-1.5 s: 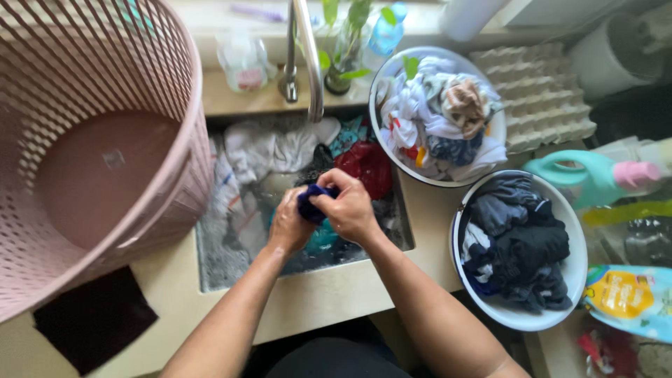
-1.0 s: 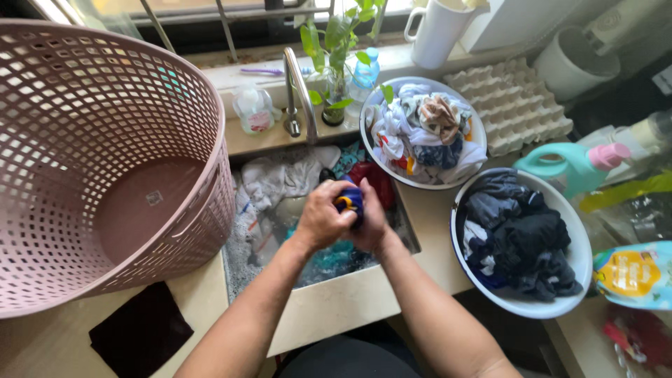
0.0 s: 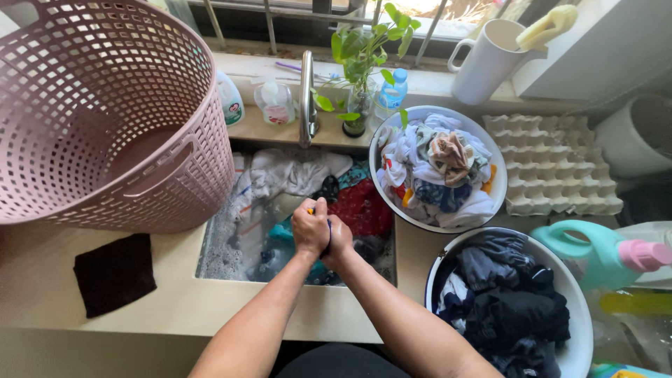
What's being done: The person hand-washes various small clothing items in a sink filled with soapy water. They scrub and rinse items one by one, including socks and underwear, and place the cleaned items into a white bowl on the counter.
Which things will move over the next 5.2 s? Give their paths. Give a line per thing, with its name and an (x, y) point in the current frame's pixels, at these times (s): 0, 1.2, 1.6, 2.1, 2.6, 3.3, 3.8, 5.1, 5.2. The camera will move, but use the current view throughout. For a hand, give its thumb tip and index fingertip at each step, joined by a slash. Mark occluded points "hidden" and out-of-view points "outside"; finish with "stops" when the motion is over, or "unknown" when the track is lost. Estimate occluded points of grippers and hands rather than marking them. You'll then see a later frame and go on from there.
blue garment with yellow trim: (323, 226) (534, 279) (522, 276) (529, 302) stops
red garment with black trim: (361, 209) (361, 209) (373, 217) (336, 247) (288, 249) (249, 199) stops
navy underwear with white waistband: hidden hidden hidden hidden hidden (362, 254) (346, 248) (344, 236) (353, 238)
left hand: (322, 198)/(320, 210) (359, 285)/(357, 250) (357, 237)/(356, 236) (344, 204)/(346, 208) (289, 175)/(293, 175) (292, 276)/(284, 243) (291, 255)/(287, 250) (333, 232)/(328, 228) (344, 246)/(341, 239)
right hand: (326, 214)/(315, 217) (531, 290)/(550, 278) (487, 287)/(514, 273) (320, 259)/(346, 230) (338, 240)/(340, 244) (354, 263)/(366, 244) (353, 250)/(356, 226) (368, 248)/(363, 237) (379, 241)/(376, 230)

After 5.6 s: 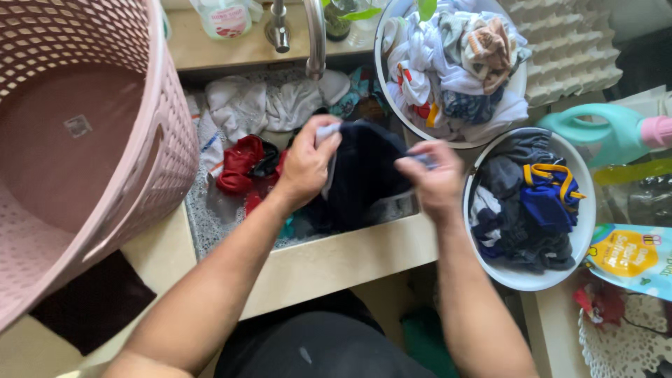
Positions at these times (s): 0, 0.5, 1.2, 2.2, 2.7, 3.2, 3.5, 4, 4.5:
navy underwear with white waistband: (362, 170) (340, 193) (319, 153) (306, 156) (316, 201) (324, 162) (335, 166) (335, 134) (382, 127)
left hand: (341, 136)/(343, 123) (323, 160)/(319, 160) (317, 132)/(321, 148) (306, 141)/(320, 143) (316, 144)/(317, 153) (314, 155)/(320, 164) (328, 155)/(333, 165) (333, 139)/(347, 128) (362, 211)/(357, 176)
right hand: (401, 163)/(412, 153) (354, 159)/(368, 157) (296, 168)/(310, 169) (291, 161)/(302, 154) (318, 162)/(321, 163) (321, 164)/(329, 166) (336, 129)/(342, 140) (330, 158)/(340, 135) (382, 135)/(371, 130)

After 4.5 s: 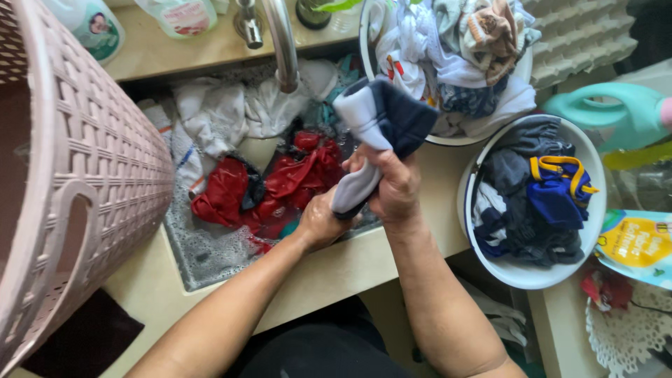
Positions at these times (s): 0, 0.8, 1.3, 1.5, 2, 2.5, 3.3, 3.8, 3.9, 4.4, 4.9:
navy underwear with white waistband: (378, 136) (330, 195) (323, 177) (328, 158) (320, 166) (324, 163) (315, 149) (370, 152) (366, 149) (314, 172) (338, 171)
left hand: (363, 224)/(354, 185) (329, 196)/(309, 182) (307, 161)/(332, 167) (315, 153)/(326, 156) (313, 159)/(304, 152) (320, 148)/(327, 154) (314, 188)/(309, 145) (329, 175)/(323, 163) (322, 177)/(316, 152) (314, 195)/(308, 154) (331, 195)/(312, 149)
right hand: (380, 154)/(367, 148) (338, 195)/(349, 149) (331, 166)/(340, 145) (320, 173)/(334, 153) (341, 164)/(359, 155) (328, 160)/(335, 144) (319, 177)/(320, 165) (359, 154)/(387, 129) (365, 151)/(394, 130) (314, 162)/(313, 147) (338, 180)/(346, 156)

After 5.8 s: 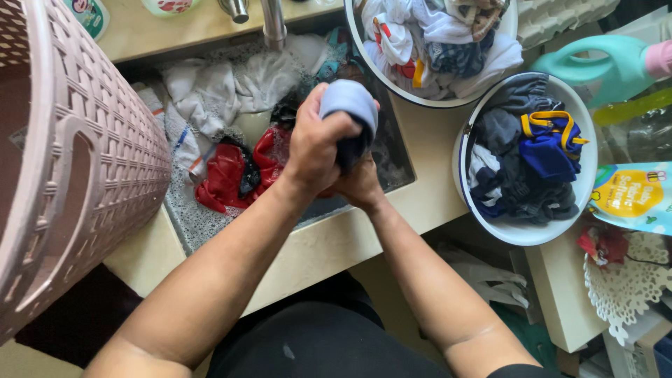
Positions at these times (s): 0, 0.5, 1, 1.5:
navy underwear with white waistband: (351, 121) (323, 130) (318, 142) (307, 144)
left hand: (354, 127)/(356, 100) (296, 97)/(293, 70) (304, 120)/(309, 123) (296, 132)/(326, 132)
right hand: (320, 183)/(344, 136) (319, 159)/(316, 149) (318, 148)/(320, 125) (281, 149)/(304, 120)

